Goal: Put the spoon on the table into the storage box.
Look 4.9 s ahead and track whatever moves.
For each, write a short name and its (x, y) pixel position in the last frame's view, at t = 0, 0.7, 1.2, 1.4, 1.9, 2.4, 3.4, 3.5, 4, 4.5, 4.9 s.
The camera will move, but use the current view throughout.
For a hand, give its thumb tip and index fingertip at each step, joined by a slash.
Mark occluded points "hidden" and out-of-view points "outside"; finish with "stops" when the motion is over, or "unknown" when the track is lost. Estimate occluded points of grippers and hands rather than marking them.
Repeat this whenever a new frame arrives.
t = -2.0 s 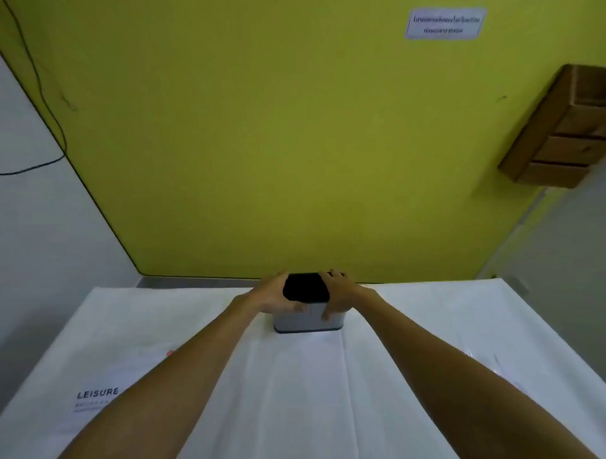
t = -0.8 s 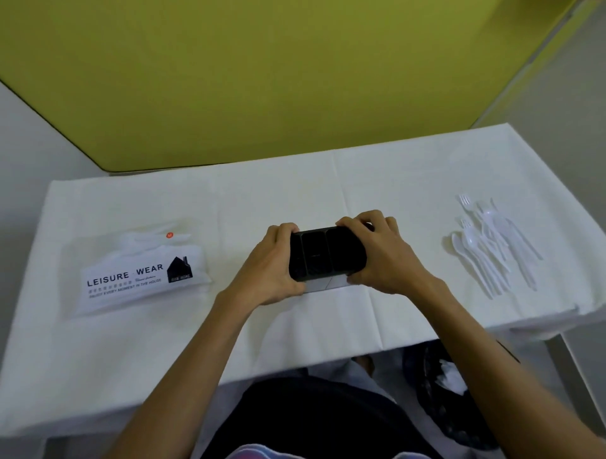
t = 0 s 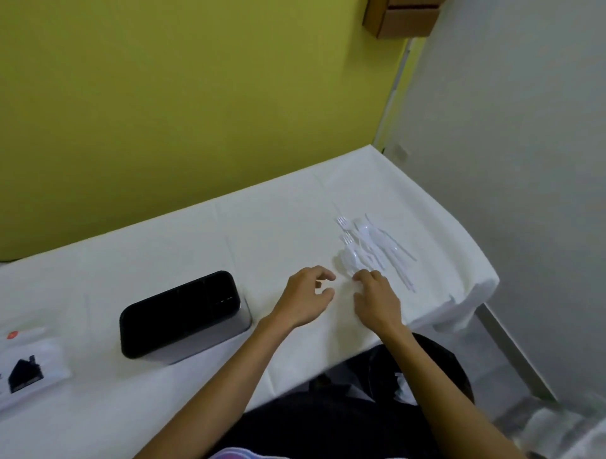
bunch of white plastic spoons: (354, 265) (331, 297) (334, 288) (333, 291) (329, 284) (285, 253) (137, 311) (136, 312) (132, 319) stops
bunch of white plastic forks: (359, 241) (359, 241) (359, 241) (359, 241) (359, 241) (359, 241) (359, 241) (359, 241) (359, 241) (357, 245) (335, 261)
left hand: (332, 289)/(335, 278) (318, 266)/(323, 270) (316, 257)/(321, 263) (326, 254)/(328, 262) (333, 241)/(326, 259) (255, 206)/(265, 225) (140, 293)/(130, 290) (143, 285)/(129, 277) (285, 252)/(293, 243) (331, 253)/(334, 267) (339, 246)/(340, 257)
right hand: (361, 292)/(356, 277) (364, 281)/(365, 284) (368, 272)/(373, 270) (365, 274)/(371, 277) (345, 275)/(351, 279) (308, 262)/(308, 266) (196, 299)/(189, 280) (191, 300)/(186, 281) (308, 271)/(310, 251) (376, 272)/(373, 272) (356, 273)/(357, 279)

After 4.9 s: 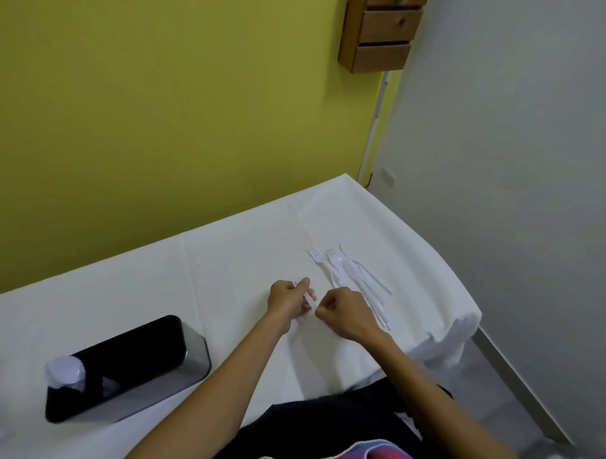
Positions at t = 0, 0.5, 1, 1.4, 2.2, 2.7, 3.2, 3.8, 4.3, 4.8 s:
bunch of white plastic forks: (305, 296) (302, 305) (307, 303) (306, 304) (303, 301) (283, 282) (67, 334) (108, 348) (91, 373) (91, 373)
left hand: (306, 282)/(308, 292) (294, 268)/(300, 281) (300, 281)/(303, 281) (305, 276)/(306, 282) (302, 264)/(304, 275) (261, 232)/(273, 256) (9, 285)/(23, 331) (102, 335)/(97, 319) (162, 299)/(172, 283) (304, 309)/(319, 301)
right hand: (322, 311)/(324, 317) (337, 290)/(337, 292) (355, 308)/(357, 306) (326, 292)/(331, 291) (325, 319)/(319, 326) (299, 289)/(290, 309) (147, 353)/(149, 318) (146, 359)/(145, 320) (195, 337)/(183, 311) (374, 306)/(377, 293)

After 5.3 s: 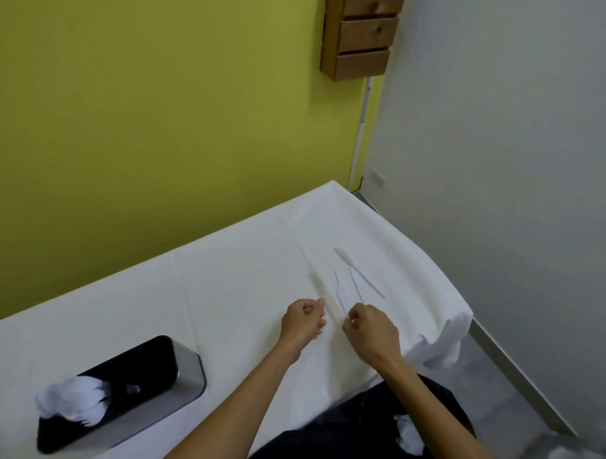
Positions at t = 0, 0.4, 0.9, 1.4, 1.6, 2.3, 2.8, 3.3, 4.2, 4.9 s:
bunch of white plastic knives: (349, 292) (298, 313) (308, 295) (320, 305) (315, 305) (299, 306) (293, 298) (282, 280) (71, 349) (112, 348)
left hand: (320, 300)/(320, 310) (298, 294)/(296, 280) (314, 287)/(308, 283) (321, 282)/(319, 293) (307, 285)/(308, 291) (300, 281)/(300, 284) (298, 255)/(305, 275) (266, 237)/(281, 252) (57, 322)/(80, 358) (103, 328)/(89, 320)
right hand: (351, 317)/(352, 321) (349, 316)/(358, 319) (352, 311)/(362, 313) (327, 303)/(331, 312) (359, 300)/(372, 301) (366, 279)/(375, 272) (315, 304)/(319, 308) (327, 286)/(300, 300) (167, 367)/(148, 337) (168, 359)/(148, 331)

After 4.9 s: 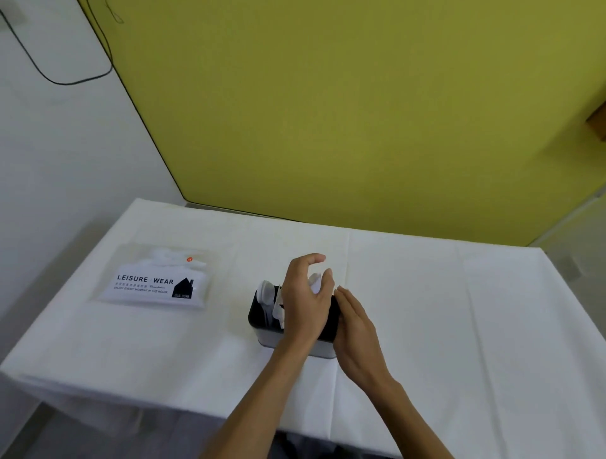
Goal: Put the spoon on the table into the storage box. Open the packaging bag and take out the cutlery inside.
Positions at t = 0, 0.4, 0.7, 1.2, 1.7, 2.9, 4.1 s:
clear LEISURE WEAR packaging bag: (154, 276) (154, 276) (154, 276) (161, 280) (168, 259) (438, 277) (439, 329)
left hand: (324, 270)/(320, 259) (237, 235)/(241, 227) (183, 261)/(189, 252) (145, 290)/(146, 303) (147, 246)/(163, 255) (434, 249)/(436, 267) (559, 430)/(558, 431)
right hand: (342, 320)/(337, 288) (306, 258)/(298, 237) (229, 244)/(221, 231) (179, 265)/(203, 242) (171, 261)/(183, 274) (470, 319)/(459, 325) (545, 435)/(568, 448)

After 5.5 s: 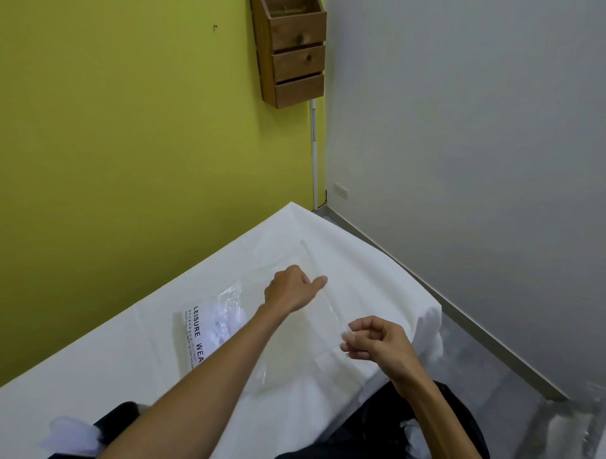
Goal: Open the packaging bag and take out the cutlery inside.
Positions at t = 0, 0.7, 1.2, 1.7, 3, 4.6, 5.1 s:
clear LEISURE WEAR packaging bag: (260, 322) (273, 322) (279, 325) (267, 336) (266, 322) (236, 320) (199, 320)
handful of white plastic cutlery: hidden hidden hidden hidden (185, 312) (260, 300) (288, 279)
handful of white plastic cutlery: hidden hidden hidden hidden (213, 334) (177, 337) (150, 345)
left hand: (323, 277)/(306, 290) (317, 272)/(309, 285) (236, 298)/(237, 297) (208, 323)/(216, 346) (229, 319)/(226, 315) (196, 342)/(174, 323) (176, 346)/(140, 337)
right hand: (348, 337)/(350, 333) (345, 289)/(341, 286) (301, 324)/(297, 325) (259, 337)/(260, 343) (231, 319)/(226, 323) (294, 301)/(290, 313) (315, 294)/(320, 297)

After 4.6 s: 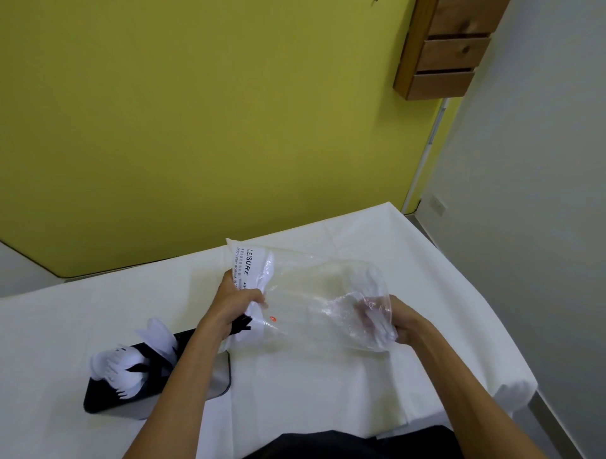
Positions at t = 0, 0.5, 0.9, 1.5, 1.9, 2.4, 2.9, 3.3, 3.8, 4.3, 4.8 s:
clear LEISURE WEAR packaging bag: (305, 298) (273, 284) (291, 283) (314, 286) (335, 303) (335, 313) (321, 335) (321, 338) (320, 342) (327, 339) (330, 324)
handful of white plastic cutlery: (371, 305) (409, 296) (412, 303) (399, 306) stops
handful of white plastic cutlery: (252, 292) (229, 288) (240, 283) (259, 292) (281, 300) (291, 311) (290, 330) (290, 332) (295, 329) (307, 326) (324, 316)
left hand: (266, 303)/(252, 277) (249, 299)/(223, 277) (261, 297)/(241, 277) (275, 307)/(260, 287) (278, 283)/(283, 281) (279, 282)/(283, 290) (255, 296)/(248, 310) (258, 311)/(257, 315) (273, 317)/(274, 322) (285, 309)/(291, 314) (285, 292)/(273, 289)
right hand: (364, 304)/(355, 314) (389, 307)/(392, 311) (408, 289)/(422, 282) (379, 272)/(376, 271) (367, 297)/(354, 287) (325, 326)/(317, 321) (319, 333)/(318, 340) (313, 351)/(306, 347) (312, 338)/(318, 334) (292, 323)/(280, 327) (297, 310)/(293, 313)

